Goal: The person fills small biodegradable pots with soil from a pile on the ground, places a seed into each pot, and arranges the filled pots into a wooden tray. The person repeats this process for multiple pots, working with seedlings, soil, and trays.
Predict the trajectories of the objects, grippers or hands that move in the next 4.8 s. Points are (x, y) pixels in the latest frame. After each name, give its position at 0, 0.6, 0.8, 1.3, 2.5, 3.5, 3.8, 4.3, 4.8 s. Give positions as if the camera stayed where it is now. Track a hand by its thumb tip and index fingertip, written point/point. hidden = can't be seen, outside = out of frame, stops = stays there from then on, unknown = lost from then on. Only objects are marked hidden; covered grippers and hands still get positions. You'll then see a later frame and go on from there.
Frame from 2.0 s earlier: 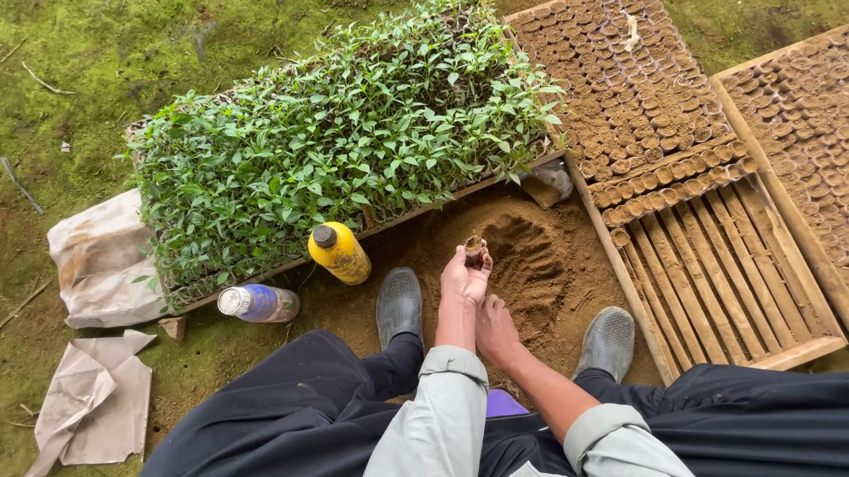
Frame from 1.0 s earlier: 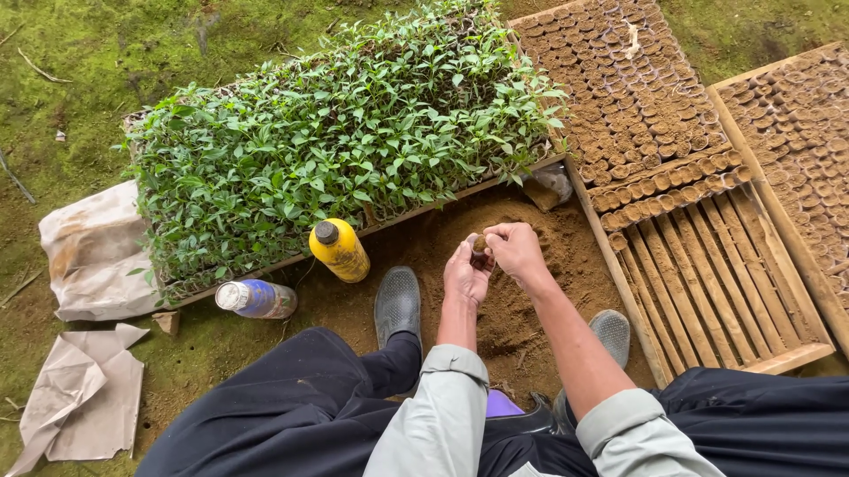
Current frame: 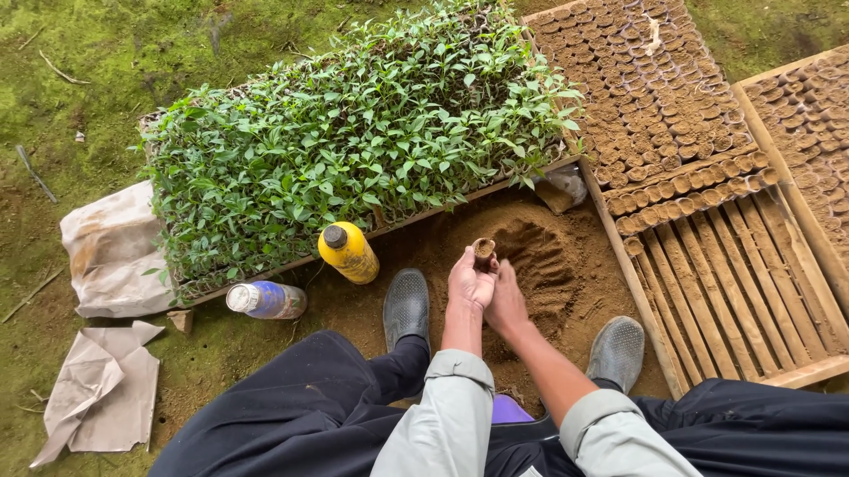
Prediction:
small soil-filled pot: (484, 250) (483, 253) (486, 252) (487, 253) (489, 254) (503, 256) (530, 258) (640, 259) (656, 238)
left hand: (467, 247)/(476, 242) (465, 244)/(475, 238) (466, 244)/(475, 237) (467, 244)/(477, 237) (475, 245)/(486, 241) (485, 247)/(499, 241) (523, 244)/(532, 242) (637, 249)/(620, 244) (608, 261)/(597, 257)
right hand: (484, 281)/(493, 265) (502, 266)/(502, 260) (503, 247)/(501, 237) (502, 242)/(504, 234) (488, 252)/(501, 249) (502, 255)/(510, 248) (527, 256)/(530, 247) (645, 255)/(644, 251) (657, 240)/(658, 234)

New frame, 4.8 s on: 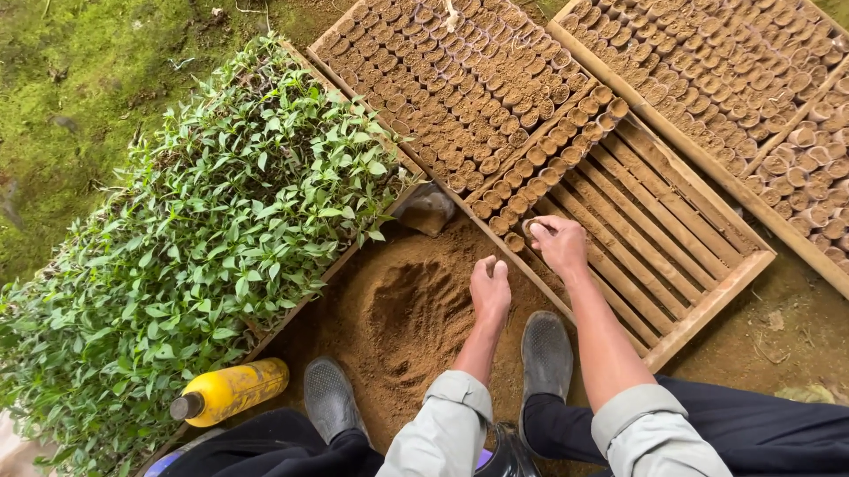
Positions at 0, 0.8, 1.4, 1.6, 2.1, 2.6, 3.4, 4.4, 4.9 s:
small translucent sleeve pot: hidden hidden hidden hidden hidden hidden hidden (431, 201) (426, 264)
left hand: (502, 265)/(494, 260) (501, 267)/(497, 263) (501, 268)/(497, 265) (498, 270)/(494, 266) (466, 289)/(464, 283) (420, 290)/(427, 294) (410, 286)/(416, 282) (405, 300)/(412, 297) (413, 289)/(418, 287)
right hand: (533, 228)/(532, 220) (516, 227)/(528, 220) (509, 235)/(531, 219) (510, 237)/(532, 220) (532, 234)/(540, 227) (449, 254)/(450, 256) (431, 198)/(433, 198) (434, 200)/(434, 200) (438, 265)/(441, 258)

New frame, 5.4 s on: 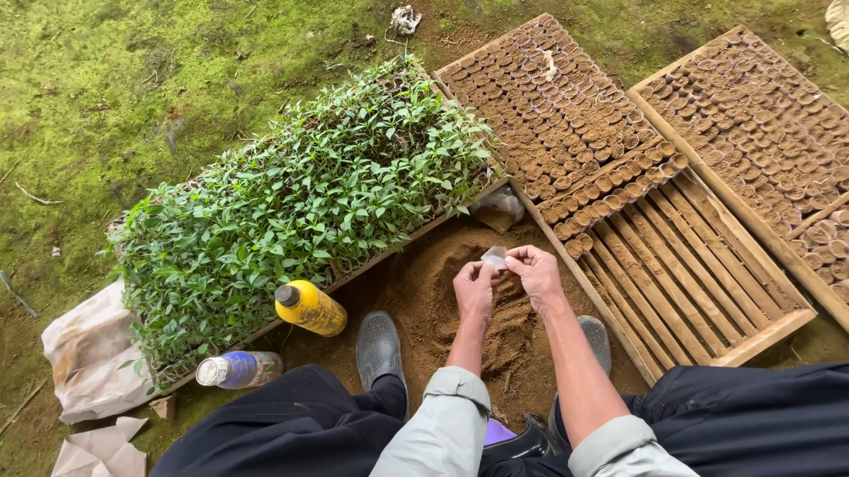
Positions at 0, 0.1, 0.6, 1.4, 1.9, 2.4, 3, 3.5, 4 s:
small translucent sleeve pot: (495, 258) (494, 260) (486, 263) (489, 267) (480, 270) (451, 272) (454, 272) stops
left hand: (492, 262)/(491, 263) (491, 268)/(492, 269) (486, 268)/(487, 270) (490, 273)/(490, 273) (476, 278)/(476, 277) (450, 279)/(451, 279) (450, 279)/(451, 279) (461, 278)/(463, 278) (464, 279)/(466, 275)
right hand: (507, 257)/(508, 252) (506, 258)/(509, 254) (485, 266)/(489, 270) (493, 271)/(494, 265) (483, 274)/(486, 269) (451, 317)/(447, 298) (467, 279)/(465, 274) (472, 272)/(466, 262) (473, 277)/(465, 266)

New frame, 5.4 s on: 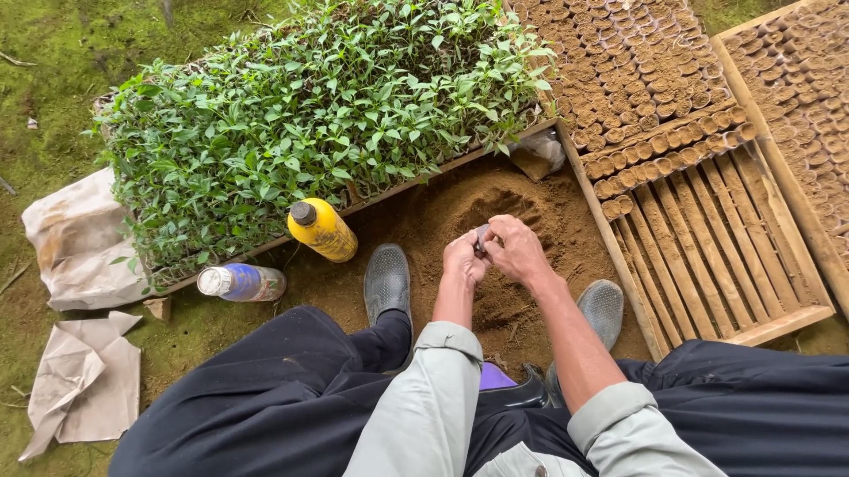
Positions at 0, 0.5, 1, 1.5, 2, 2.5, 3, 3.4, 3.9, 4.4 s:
left hand: (472, 232)/(476, 229) (469, 218)/(475, 211) (469, 217)/(475, 211) (465, 217)/(473, 214) (464, 216)/(473, 216) (472, 214)/(479, 215) (476, 217)/(483, 215) (477, 219)/(483, 214) stops
right hand: (489, 245)/(489, 244) (484, 280)/(498, 257) (490, 285)/(484, 283) (500, 222)/(494, 214) (496, 221)/(491, 215) (487, 228)/(491, 225) (498, 217)/(497, 223) (488, 227)/(492, 224) (495, 227)/(497, 227) (502, 216)/(502, 219)

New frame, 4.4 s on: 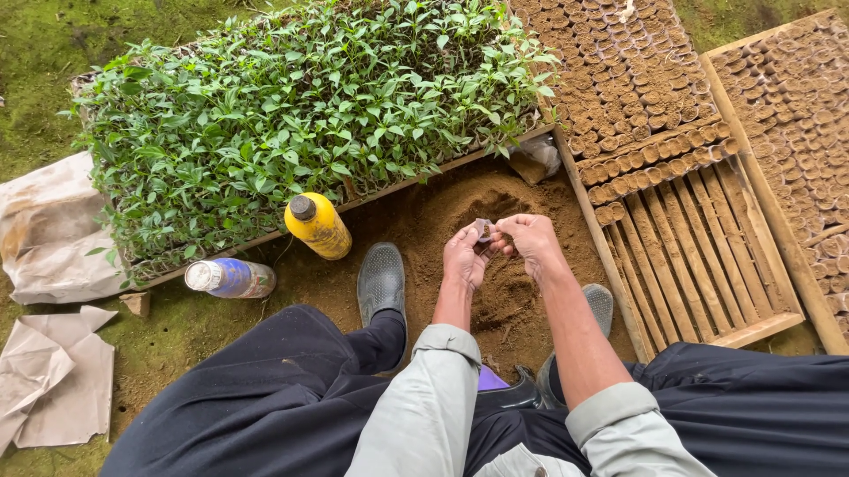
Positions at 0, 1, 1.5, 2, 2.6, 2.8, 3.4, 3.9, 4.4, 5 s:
right hand: (500, 222)/(499, 225) (500, 224)/(492, 215) (492, 243)/(485, 239) (491, 266)/(497, 253) (487, 290)/(484, 287) (501, 247)/(501, 241) (492, 222)/(486, 215) (494, 223)/(493, 217) (503, 226)/(505, 223) (486, 219)/(492, 219)

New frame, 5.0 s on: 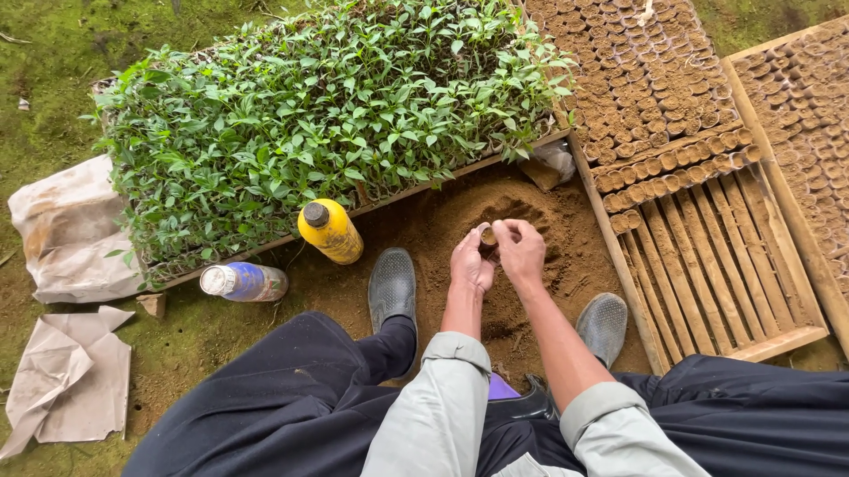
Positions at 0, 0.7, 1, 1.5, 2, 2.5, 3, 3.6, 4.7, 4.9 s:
right hand: (493, 227)/(499, 226) (469, 295)/(467, 295) (507, 245)/(504, 238) (500, 230)/(496, 222) (487, 228)/(499, 224) (500, 252)/(504, 245) (486, 295)/(478, 294) (499, 227)/(500, 217) (487, 227)/(505, 226) (492, 226)/(508, 226)

